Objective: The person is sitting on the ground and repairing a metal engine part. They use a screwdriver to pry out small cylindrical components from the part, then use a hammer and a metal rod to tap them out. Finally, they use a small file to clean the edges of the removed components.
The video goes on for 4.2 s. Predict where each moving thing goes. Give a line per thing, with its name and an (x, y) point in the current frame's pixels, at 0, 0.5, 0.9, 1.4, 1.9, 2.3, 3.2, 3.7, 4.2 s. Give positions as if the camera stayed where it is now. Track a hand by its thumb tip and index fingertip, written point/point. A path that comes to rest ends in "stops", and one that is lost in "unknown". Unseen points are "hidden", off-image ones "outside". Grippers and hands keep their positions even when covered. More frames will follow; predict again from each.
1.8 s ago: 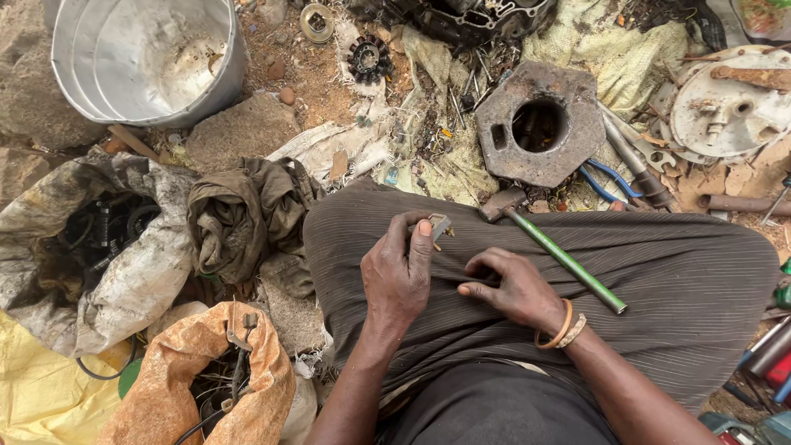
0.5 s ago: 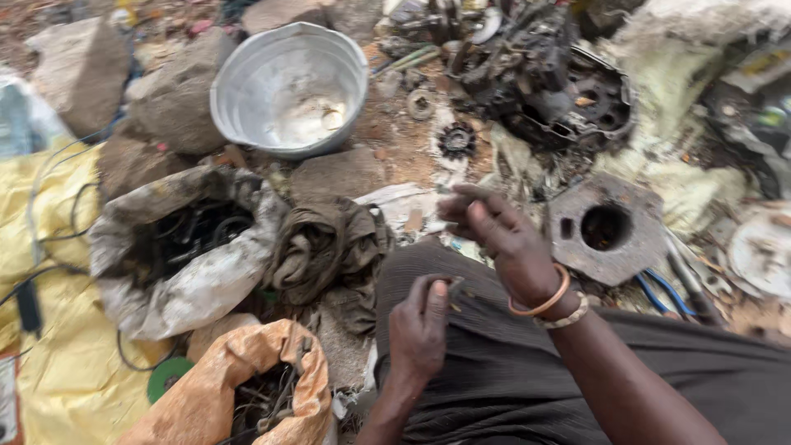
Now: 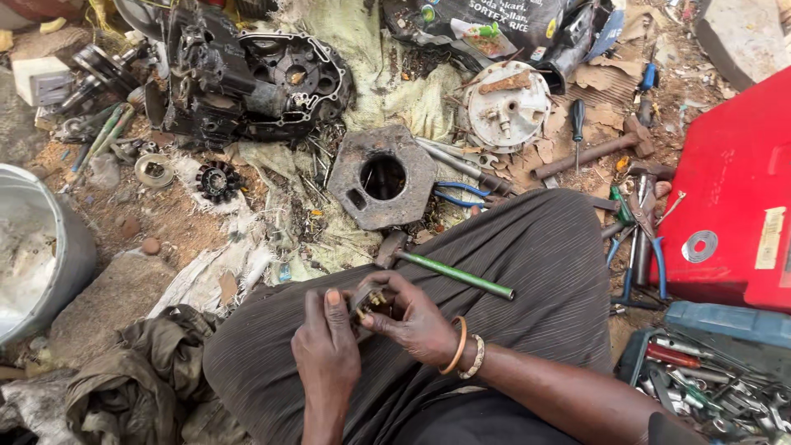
small black block with brass terminals: (368, 300) (362, 282) (355, 282) (350, 289) (347, 290) (350, 284) stops
left hand: (333, 292)/(345, 304) (351, 292)/(335, 283) (337, 289)/(330, 281) (331, 293)/(327, 293) (327, 296)/(321, 296) (327, 294)/(327, 293) (340, 290)/(331, 291) (335, 295)/(326, 294) (329, 293)/(326, 293)
right hand: (366, 318)/(362, 281) (363, 298)/(365, 268) (352, 299)/(366, 277) (349, 305)/(363, 282) (352, 307)/(362, 285) (355, 307)/(367, 282) (362, 300)/(374, 277) (360, 302)/(373, 280) (359, 306)/(368, 284)

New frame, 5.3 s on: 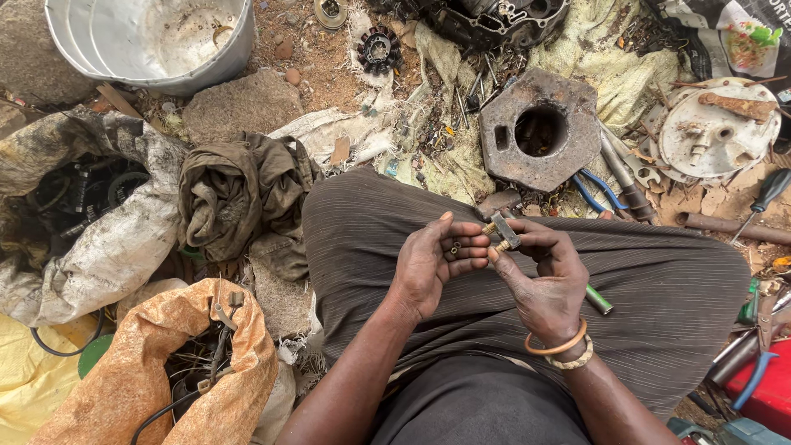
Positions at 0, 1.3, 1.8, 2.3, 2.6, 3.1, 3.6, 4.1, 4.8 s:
small black block with brass terminals: (503, 231) (495, 237) (508, 229) (529, 228) (534, 212) (496, 164) (502, 164) (504, 166) (501, 171)
hammer with green handle: (593, 295) (593, 295) (593, 295) (593, 295) (593, 295) (533, 209) (529, 208) (519, 135) (525, 161)
left hand: (442, 216)/(474, 231) (477, 227)/(480, 234) (446, 225)/(458, 238) (278, 68)/(290, 61) (524, 220)/(522, 196) (492, 177)/(485, 169) (491, 181)/(492, 151) (492, 183)/(496, 155) (481, 173)/(498, 147)
right hand: (494, 256)/(518, 237) (487, 260)/(506, 246) (501, 252)/(522, 235) (520, 252)/(539, 236) (541, 229)/(538, 218) (524, 256)/(536, 239) (536, 246)/(549, 236) (568, 192)/(571, 171) (555, 190)/(564, 194)

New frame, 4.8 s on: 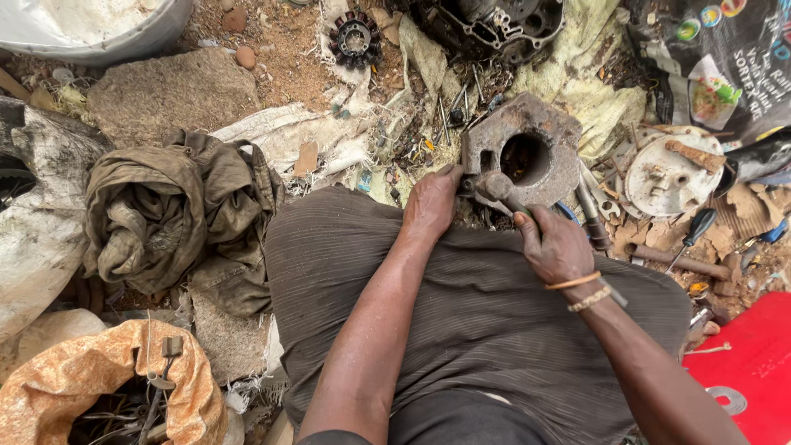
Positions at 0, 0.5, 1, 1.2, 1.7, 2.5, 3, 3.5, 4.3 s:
small black block with brass terminals: (468, 184) (464, 183) (422, 162) (407, 154) stops
hammer with green handle: (522, 213) (519, 201) (551, 268) (543, 273) (533, 263) (532, 265) (519, 212) (537, 214) (535, 207)
left hand: (447, 183)/(468, 158) (449, 183)/(463, 164) (429, 172)/(421, 144) (484, 145)/(486, 124) (515, 126)/(525, 120) (479, 184)/(478, 178) stops
right hand: (522, 214)/(528, 216) (517, 199)/(523, 201) (548, 229)/(529, 246) (549, 235)/(527, 248) (538, 228)/(515, 241) (528, 231)/(514, 227) (519, 217)/(527, 204) (522, 216)/(531, 201) (525, 212)/(533, 193)

